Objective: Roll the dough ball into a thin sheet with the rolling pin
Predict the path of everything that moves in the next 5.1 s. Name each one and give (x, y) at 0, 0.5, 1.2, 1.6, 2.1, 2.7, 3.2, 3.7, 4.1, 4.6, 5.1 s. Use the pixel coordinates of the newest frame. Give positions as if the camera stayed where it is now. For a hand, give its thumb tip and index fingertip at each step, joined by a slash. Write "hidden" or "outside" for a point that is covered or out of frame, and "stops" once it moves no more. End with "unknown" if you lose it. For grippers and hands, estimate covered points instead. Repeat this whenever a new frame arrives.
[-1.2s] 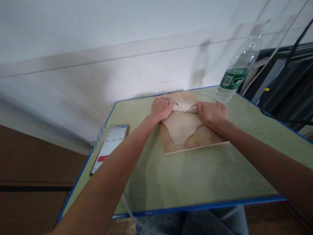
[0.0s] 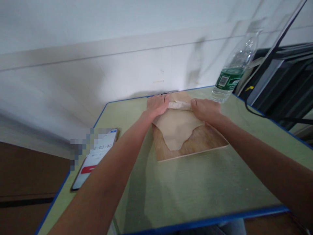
wooden rolling pin: (179, 106) (178, 109) (178, 106) (178, 104) (178, 103) (179, 104) (176, 104) (177, 104) (177, 107) (177, 114) (180, 108)
left hand: (168, 95)/(165, 101) (166, 101)/(166, 102) (168, 96)/(164, 102) (169, 94)/(166, 99) (170, 94)/(169, 97) (169, 94)/(167, 98) (168, 95)/(166, 99) (169, 95)/(165, 99) (168, 100)/(165, 106) (165, 104)/(162, 103) (173, 93)/(171, 96)
right hand: (193, 102)/(193, 107) (194, 112)/(188, 109) (191, 112)/(184, 106) (186, 108)/(184, 99) (186, 108)/(180, 101) (188, 109)/(180, 100) (178, 108)/(173, 103) (177, 106)/(173, 100) (187, 113)/(185, 108) (187, 121)/(191, 115) (184, 114)/(187, 103)

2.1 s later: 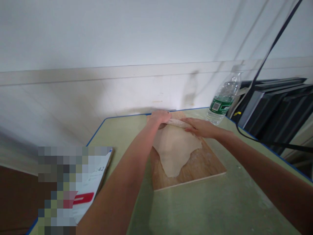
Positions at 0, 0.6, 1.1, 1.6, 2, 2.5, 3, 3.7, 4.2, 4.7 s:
wooden rolling pin: (177, 123) (177, 124) (175, 124) (175, 124) (176, 128) (176, 135) (179, 128) (178, 122) (179, 120) (181, 118)
left hand: (169, 113)/(168, 116) (168, 114)/(166, 117) (167, 115)/(165, 118) (168, 115)/(165, 118) (168, 121)/(164, 125) (165, 125)/(162, 122) (172, 114)/(170, 116) (175, 105)/(171, 110) (178, 99)/(174, 103) (180, 98)/(176, 102)
right hand: (185, 129)/(179, 121) (187, 130)/(179, 121) (177, 128)/(172, 123) (176, 127)/(172, 120) (186, 134)/(184, 129) (186, 143)/(190, 136) (183, 135)/(186, 123) (181, 128)/(182, 118) (183, 118)/(183, 117) unknown

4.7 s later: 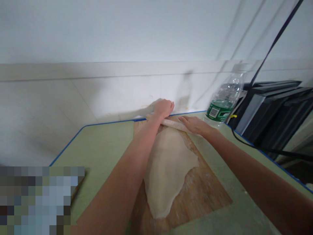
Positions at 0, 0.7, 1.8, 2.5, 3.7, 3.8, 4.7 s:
wooden rolling pin: (175, 125) (173, 133) (173, 131) (173, 124) (192, 124) (199, 131) (211, 139)
left hand: (173, 102)/(169, 106) (166, 122)/(161, 127) (166, 120)/(161, 123) (169, 108)/(163, 115) (151, 141)/(144, 146) (152, 143)/(142, 149) (152, 152)/(157, 148)

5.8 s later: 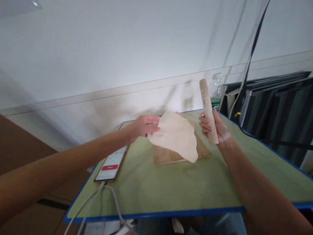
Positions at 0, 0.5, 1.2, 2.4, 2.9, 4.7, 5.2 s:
wooden rolling pin: (208, 112) (205, 116) (202, 115) (177, 122) (176, 130) (178, 125) (179, 123)
pale dough sheet: (175, 135) (174, 146) (176, 137) (173, 137) stops
left hand: (160, 128)/(161, 119) (186, 132)/(182, 129) (182, 116)/(177, 116) (170, 145)/(169, 136) (169, 124)/(166, 130) unknown
right hand: (212, 106)/(204, 118) (207, 111)/(201, 119) (204, 109)/(198, 120) (185, 127)/(186, 126) (182, 132)/(186, 132) (189, 118)/(188, 117) (189, 116)/(189, 116)

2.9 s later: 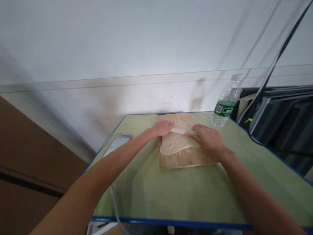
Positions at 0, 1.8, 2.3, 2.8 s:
wooden rolling pin: (181, 131) (183, 126) (184, 123) (186, 125)
right hand: (189, 133)/(193, 134) (196, 120)/(194, 118) (197, 117)/(195, 117) (196, 121)/(196, 125)

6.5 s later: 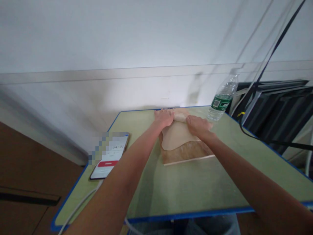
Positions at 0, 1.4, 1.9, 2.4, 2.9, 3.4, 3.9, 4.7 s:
wooden rolling pin: (180, 117) (183, 115) (185, 112) (183, 114) (180, 118) (178, 125) (181, 121) (182, 117)
right hand: (188, 118)/(189, 122) (192, 109)/(191, 112) (194, 106)/(194, 108) (192, 111)/(190, 112) (188, 119)/(189, 121) (187, 131)/(188, 129) (184, 127)/(189, 124) (187, 120)/(189, 117)

